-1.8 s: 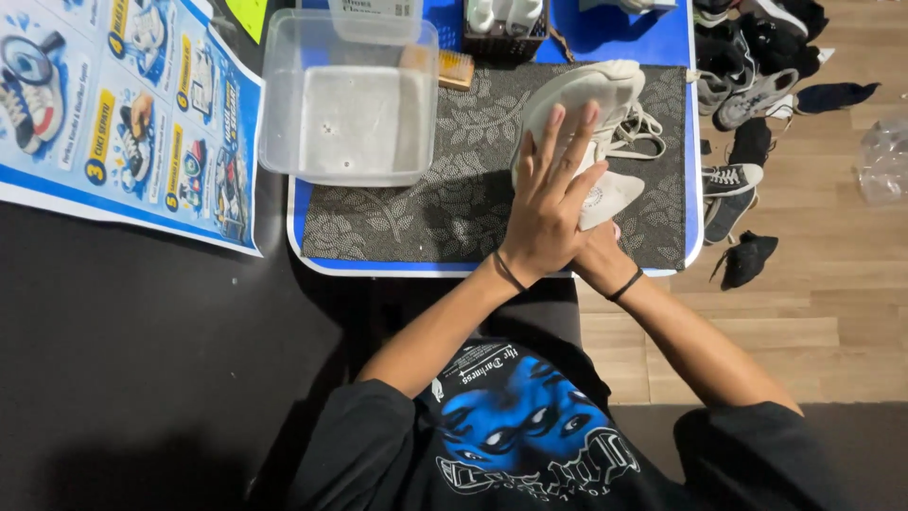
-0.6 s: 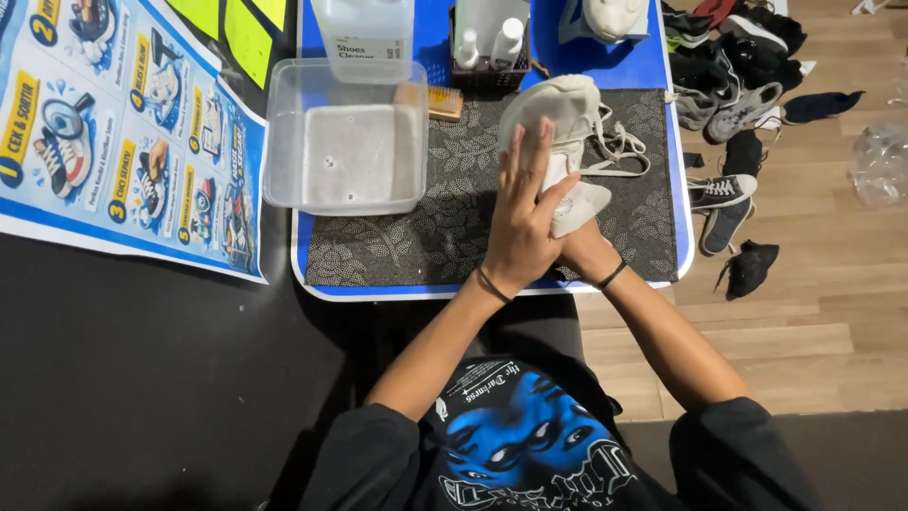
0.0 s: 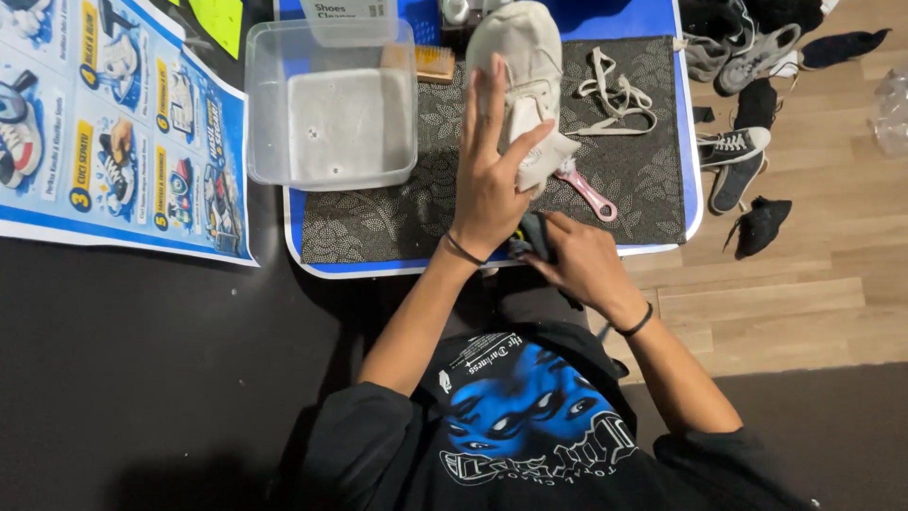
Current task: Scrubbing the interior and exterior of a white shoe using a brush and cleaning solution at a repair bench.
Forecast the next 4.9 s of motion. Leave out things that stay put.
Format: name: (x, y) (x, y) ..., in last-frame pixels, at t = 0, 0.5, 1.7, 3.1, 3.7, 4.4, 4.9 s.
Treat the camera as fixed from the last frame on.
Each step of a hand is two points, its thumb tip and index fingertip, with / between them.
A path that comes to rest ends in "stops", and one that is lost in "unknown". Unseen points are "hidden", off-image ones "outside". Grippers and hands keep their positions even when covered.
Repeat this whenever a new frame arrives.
white sneaker with orange stripe: (519, 92) (498, 97) (516, 93) (513, 99) stops
pink brush with white bristles: (586, 190) (586, 190) (586, 190) (478, 137) (341, 119) (353, 107) (354, 100)
yellow and dark grey cloth: (529, 238) (658, 126) (645, 139) stops
left hand: (548, 153)/(548, 121) (530, 148)/(535, 121) (488, 166)/(491, 143) (485, 157)/(473, 152) (487, 165)/(462, 136) (491, 165)/(470, 143) (484, 167)/(465, 150)
right hand: (525, 258)/(545, 236) (625, 154)/(672, 110) (579, 78)/(561, 69) (515, 151)/(519, 149) (362, 141)/(370, 142) (363, 161)/(362, 136) (339, 145)/(306, 131)

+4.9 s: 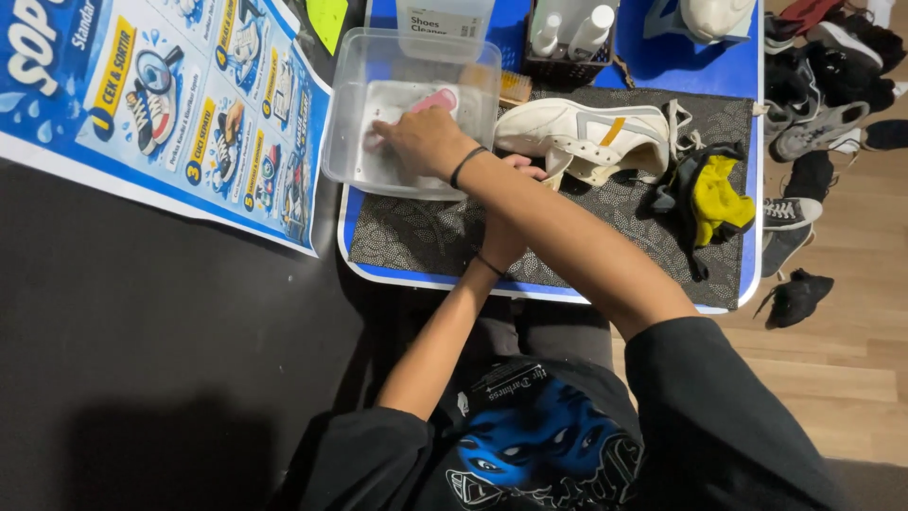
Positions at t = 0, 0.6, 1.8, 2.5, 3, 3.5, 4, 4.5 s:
white sneaker with orange stripe: (585, 138) (583, 135) (584, 134) (591, 132) (595, 134) (600, 133) stops
pink brush with white bristles: (430, 108) (431, 104) (401, 133) (401, 119) (403, 89) (417, 86) (429, 79) (437, 88)
left hand: (545, 193)/(529, 174) (542, 194)/(527, 179) (544, 191)/(533, 187) (536, 199)/(527, 200) (545, 193)/(538, 170) (547, 187)/(542, 177) (546, 188)/(542, 178) (547, 187)/(540, 185)
right hand: (406, 148)/(377, 130) (409, 168)/(418, 151) (420, 149)/(423, 157) (432, 115)/(426, 121) (437, 95)/(439, 101) (429, 75)/(453, 83) (449, 66)/(465, 79) (456, 74)/(474, 88)

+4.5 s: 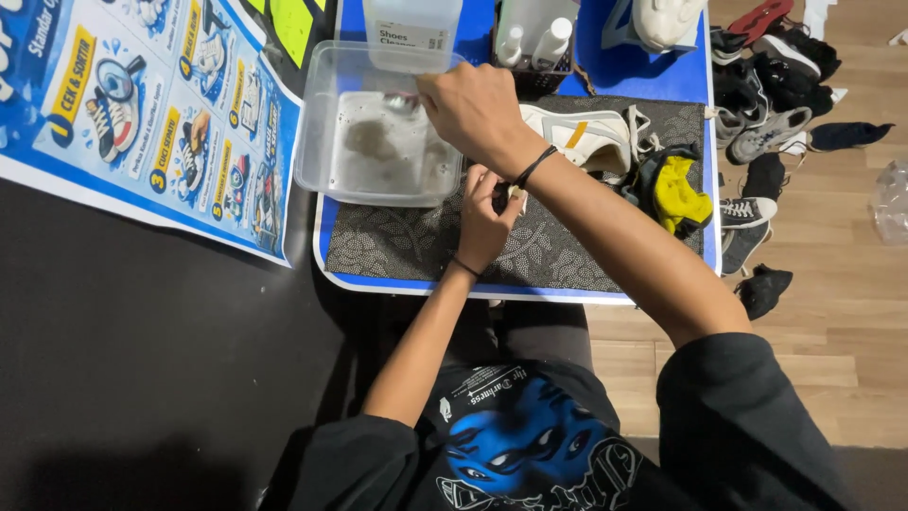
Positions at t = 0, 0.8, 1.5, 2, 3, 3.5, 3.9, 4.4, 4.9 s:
white sneaker with orange stripe: (570, 139) (567, 136) (550, 139) (551, 131) (550, 144) stops
pink brush with white bristles: (409, 101) (412, 93) (586, 101) (623, 203) (571, 194) (558, 188) (601, 182) (550, 194) (546, 197)
left hand: (518, 193)/(512, 191) (516, 200)/(499, 209) (520, 191)/(518, 192) (523, 179)/(525, 178) (528, 203)/(534, 190) stops
right hand: (426, 86)/(444, 100) (431, 98)/(439, 101) (611, 118)/(601, 124) (637, 221)/(632, 215) (580, 228)/(573, 192) (566, 216)/(557, 186) (626, 212)/(613, 182) (562, 216)/(558, 192) (554, 222)/(548, 196)

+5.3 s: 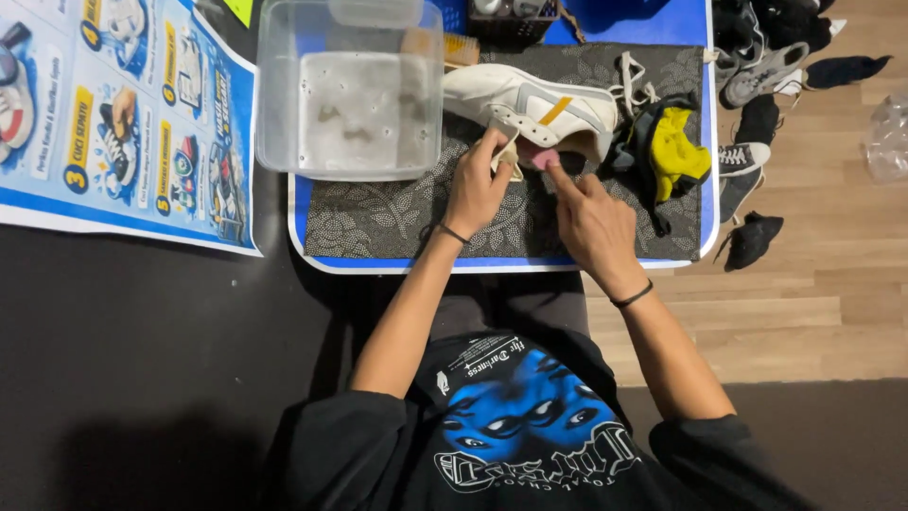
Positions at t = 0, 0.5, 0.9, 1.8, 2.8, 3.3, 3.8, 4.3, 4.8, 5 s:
pink brush with white bristles: (548, 162) (573, 159) (606, 154) (602, 153) (561, 155) (551, 153) (560, 175) (541, 156) (567, 203) (559, 191)
left hand: (505, 158)/(510, 151) (522, 177)/(519, 167) (522, 179)/(515, 173) (520, 177)/(512, 174) (518, 173)/(516, 169) (520, 164)/(517, 167) (522, 168)/(512, 169) (496, 143)/(498, 151) (501, 146)/(499, 155) (507, 151)/(501, 163)
right hand: (559, 197)/(547, 164) (569, 201)/(571, 164) (607, 202)/(610, 159) (599, 195)/(608, 156) (555, 140)/(562, 167) (552, 150)/(547, 148) (583, 193)/(573, 180) (547, 166)/(539, 150) (584, 217)/(568, 201) (566, 201)/(555, 181)

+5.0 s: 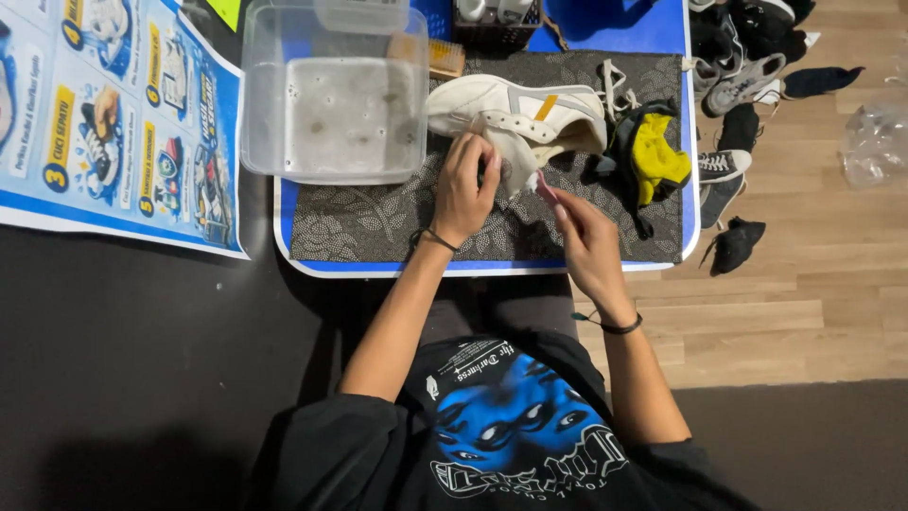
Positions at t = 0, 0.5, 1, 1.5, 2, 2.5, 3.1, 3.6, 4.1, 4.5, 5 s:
white sneaker with orange stripe: (519, 115) (523, 110) (522, 82) (522, 83) (520, 120) (516, 123) (520, 124) (521, 127) (518, 125) (512, 125) (521, 125)
pink brush with white bristles: (549, 194) (576, 207) (573, 198) (594, 210) stops
yellow and dark grey cloth: (651, 153) (651, 153) (651, 153) (651, 153) (651, 153) (651, 153) (671, 161) (659, 142) (594, 153) (569, 143) (568, 144)
left hand: (498, 156)/(492, 168) (499, 154)/(498, 163) (502, 157)/(506, 150) (508, 156)/(510, 112) (515, 157)/(520, 112) (506, 157)/(525, 125) (510, 149)/(519, 119) (536, 152)/(560, 126) (529, 156)/(551, 122) (546, 149)/(553, 115) (537, 148)/(559, 116)
right hand: (556, 206)/(545, 186) (601, 229)/(589, 215) (579, 202)/(586, 199) (531, 108)/(539, 95) (530, 147)/(544, 133) (533, 128)/(538, 117) (601, 116)/(613, 91) (657, 158)/(675, 146) (591, 162)/(606, 121) (561, 171)/(574, 132) (566, 168)/(573, 115)

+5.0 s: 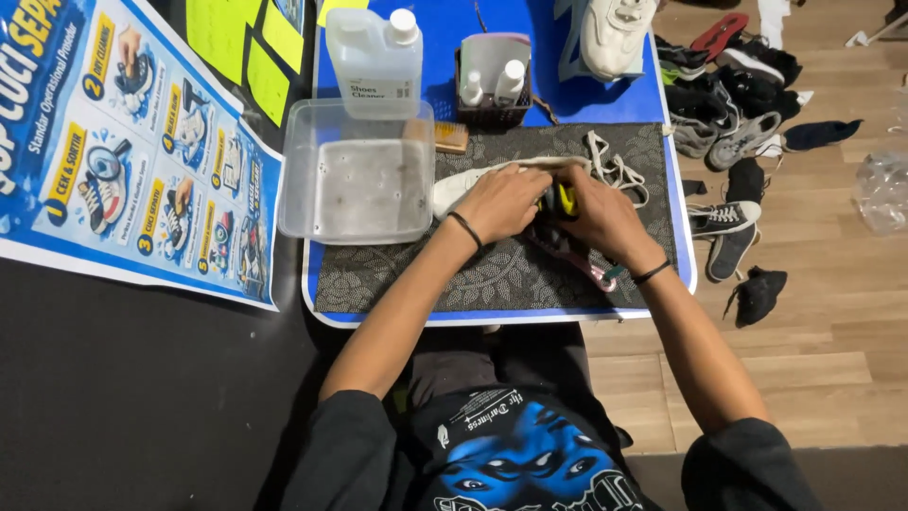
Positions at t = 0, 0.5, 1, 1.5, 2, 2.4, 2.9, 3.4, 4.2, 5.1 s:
white sneaker with orange stripe: (514, 187) (521, 156) (522, 183) (524, 183) (522, 183) (522, 183) (519, 184) (521, 185) stops
yellow and dark grey cloth: (560, 202) (559, 206) (585, 214) (599, 224) (538, 225) (539, 229) (558, 216) (575, 204) (580, 207) hidden
left hand: (531, 207)/(548, 179) (532, 183)/(512, 187) (520, 207)/(525, 183) (515, 203)/(537, 168) (533, 198)/(534, 176) (529, 204)/(531, 181) (530, 199)/(533, 180) (527, 205)/(533, 189) (528, 197)/(532, 186) (532, 199)/(531, 189)
right hand: (558, 223)/(560, 177) (565, 188)/(556, 181) (576, 224)/(584, 188) (613, 217)/(646, 208) (535, 239)/(531, 226) (532, 226)/(537, 225) (525, 239)/(518, 222) (559, 233)/(566, 207) (549, 228)/(551, 212) (540, 222)/(572, 212)

